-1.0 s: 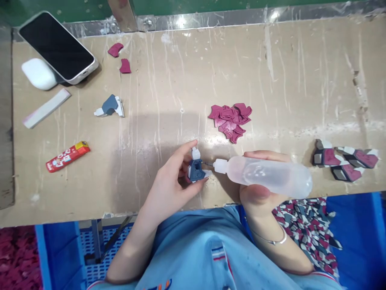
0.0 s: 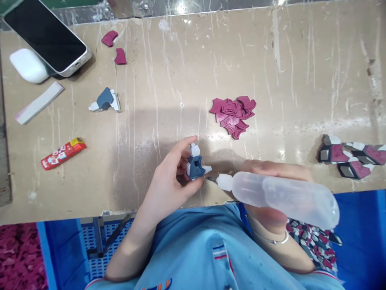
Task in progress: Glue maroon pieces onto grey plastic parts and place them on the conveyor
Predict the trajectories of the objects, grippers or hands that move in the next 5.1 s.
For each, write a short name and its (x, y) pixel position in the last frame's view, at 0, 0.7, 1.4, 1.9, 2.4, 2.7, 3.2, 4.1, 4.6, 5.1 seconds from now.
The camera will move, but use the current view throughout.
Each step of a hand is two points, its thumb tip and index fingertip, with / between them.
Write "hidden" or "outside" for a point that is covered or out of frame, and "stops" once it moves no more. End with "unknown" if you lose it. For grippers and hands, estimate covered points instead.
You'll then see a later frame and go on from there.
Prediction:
translucent glue bottle: (280, 196) (280, 181) (335, 122) stops
grey and white plastic part: (195, 164) (196, 164) (195, 165) (196, 167) (189, 159) (190, 162) (192, 163) (192, 163) (201, 160) (204, 163)
flat maroon piece: hidden hidden hidden hidden (194, 179) (203, 172) (194, 166) (189, 166) (198, 167) (199, 170)
left hand: (201, 175)/(198, 140) (204, 175)/(199, 140) (202, 173)/(197, 142) (203, 173)/(197, 142) (199, 167)/(185, 134) (201, 174)/(192, 135) (194, 177)/(197, 138) (202, 171)/(193, 141) (198, 170)/(195, 158) (200, 170)/(179, 157)
right hand: (268, 218)/(247, 166) (265, 196)/(249, 157) (249, 135)/(242, 124) (232, 139)/(219, 135) (204, 193)/(184, 187) (212, 188)/(199, 187) (200, 175)/(193, 181) (199, 176)/(207, 168) (199, 169)/(202, 145) (200, 170)/(195, 159)

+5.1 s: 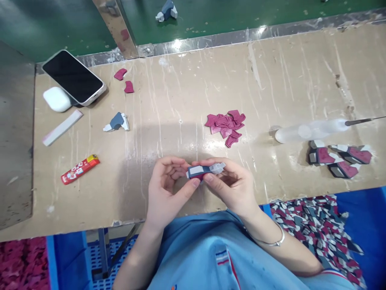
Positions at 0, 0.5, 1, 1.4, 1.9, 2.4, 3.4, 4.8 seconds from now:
grey and white plastic part: (203, 171) (201, 168) (200, 169) (203, 173) (202, 180) (201, 182) (196, 171) (243, 165)
flat maroon piece: (200, 177) (199, 173) (197, 175) (200, 176) (199, 185) (199, 186) (196, 177) (244, 169)
left hand: (200, 177)/(181, 166) (201, 174)/(180, 175) (209, 184)/(186, 174) (206, 185)/(191, 175) (211, 198)/(192, 176) (210, 201)/(191, 183) (209, 172)/(191, 173) (178, 83)/(176, 73)
right hand: (199, 177)/(195, 168) (202, 176)/(193, 163) (204, 173)/(191, 163) (209, 171)/(190, 166) (197, 181)/(183, 182) (196, 186)/(187, 186) (198, 171)/(188, 163) (251, 164)/(240, 151)

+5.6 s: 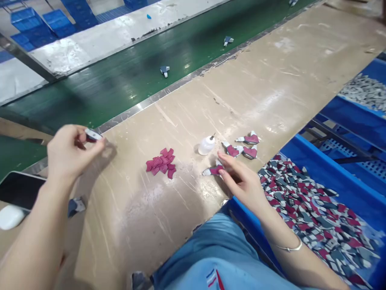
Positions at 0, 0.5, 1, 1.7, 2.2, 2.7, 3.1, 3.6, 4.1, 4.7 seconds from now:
translucent glue bottle: (207, 146) (200, 150) (166, 200) (158, 218) (159, 228) (162, 225) (167, 218) (201, 146) stops
grey and white plastic part: (92, 135) (123, 231) (141, 233) (145, 225) (145, 225) (145, 225) (145, 226) (144, 226) (145, 226) (144, 222)
left hand: (99, 138)/(86, 144) (131, 236)/(118, 257) (162, 223)/(140, 208) (161, 224)/(145, 201) (158, 229)/(145, 201) (159, 227)/(145, 202) (159, 226)/(145, 202) (158, 225)/(146, 203) (158, 224)/(146, 203) (158, 221)/(145, 199)
right hand: (218, 170)/(215, 155) (214, 143)/(188, 150) (160, 209)/(162, 195) (151, 232)/(157, 206) (153, 244)/(154, 217) (152, 244)/(154, 215) (151, 235)/(157, 209) (196, 143)/(190, 145) (157, 165)/(159, 160) (161, 160)/(155, 163)

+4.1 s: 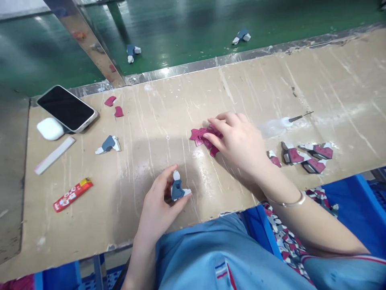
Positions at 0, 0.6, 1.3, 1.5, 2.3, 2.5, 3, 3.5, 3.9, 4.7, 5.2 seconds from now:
grey and white plastic part: (178, 188) (181, 184) (179, 184) (179, 184) (178, 185) (179, 186) (179, 183) (185, 180) (185, 181) (186, 179) (181, 185)
flat maroon piece: hidden (213, 130) (181, 183) (181, 184) (175, 187) (178, 188) (178, 186) (183, 186) (183, 188) (185, 184) (180, 189)
left hand: (184, 192)/(177, 168) (186, 189)/(176, 164) (182, 190)/(176, 165) (182, 192)/(177, 166) (180, 190)/(170, 166) (179, 192)/(172, 166) (179, 187)/(174, 162) (181, 189)/(177, 174) (181, 189)/(172, 186) (181, 183)/(173, 182) (189, 188)/(187, 184)
right hand: (204, 135)/(204, 131) (213, 131)/(205, 132) (188, 194)/(168, 192) (186, 196)/(166, 195) (182, 197)/(184, 184) (182, 194)/(187, 184) (181, 193)/(188, 190) (181, 189)/(175, 175) (182, 186)/(180, 178) (186, 185)/(179, 172) (193, 184)/(172, 165)

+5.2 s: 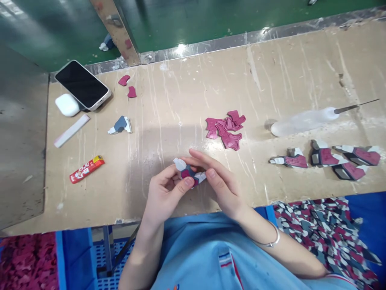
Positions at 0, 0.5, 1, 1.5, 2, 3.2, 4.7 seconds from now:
translucent glue bottle: (303, 122) (303, 122) (303, 122) (303, 122) (303, 122) (303, 122) (248, 163)
grey and white plastic part: (189, 173) (186, 169) (290, 164) (325, 126) stops
grey and white plastic part: hidden outside outside outside outside (211, 126) (194, 173)
flat maroon piece: (188, 176) (186, 171) (287, 162) (331, 123) stops
left hand: (200, 175)/(197, 172) (193, 175)/(195, 167) (175, 174)/(188, 160) (144, 141)/(156, 137) (233, 27)/(220, 41) (179, 137)/(173, 124) (201, 179)/(187, 152)
right hand: (205, 171)/(183, 150) (192, 175)/(185, 168) (303, 166)/(299, 162) (291, 166)/(291, 159) (295, 159)/(299, 152) (335, 164)/(348, 156) (266, 161)/(235, 158)

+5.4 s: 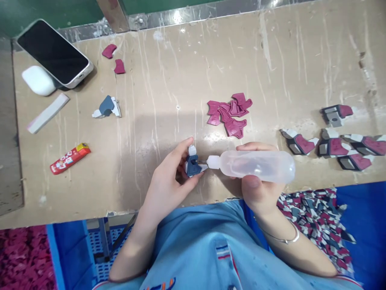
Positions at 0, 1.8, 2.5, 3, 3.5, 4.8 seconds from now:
translucent glue bottle: (255, 165) (262, 179) (287, 150) (315, 103) stops
flat maroon piece: hidden hidden hidden hidden (232, 142) (190, 165)
left hand: (199, 171)/(194, 139) (197, 172)/(194, 139) (195, 172)/(193, 142) (196, 170)/(192, 143) (196, 172)/(194, 143) (197, 169)/(185, 138)
right hand: (233, 178)/(228, 145) (235, 195)/(234, 156) (308, 144)/(260, 144) (255, 130)/(238, 119) (228, 149)/(219, 137) (203, 174)/(206, 173)

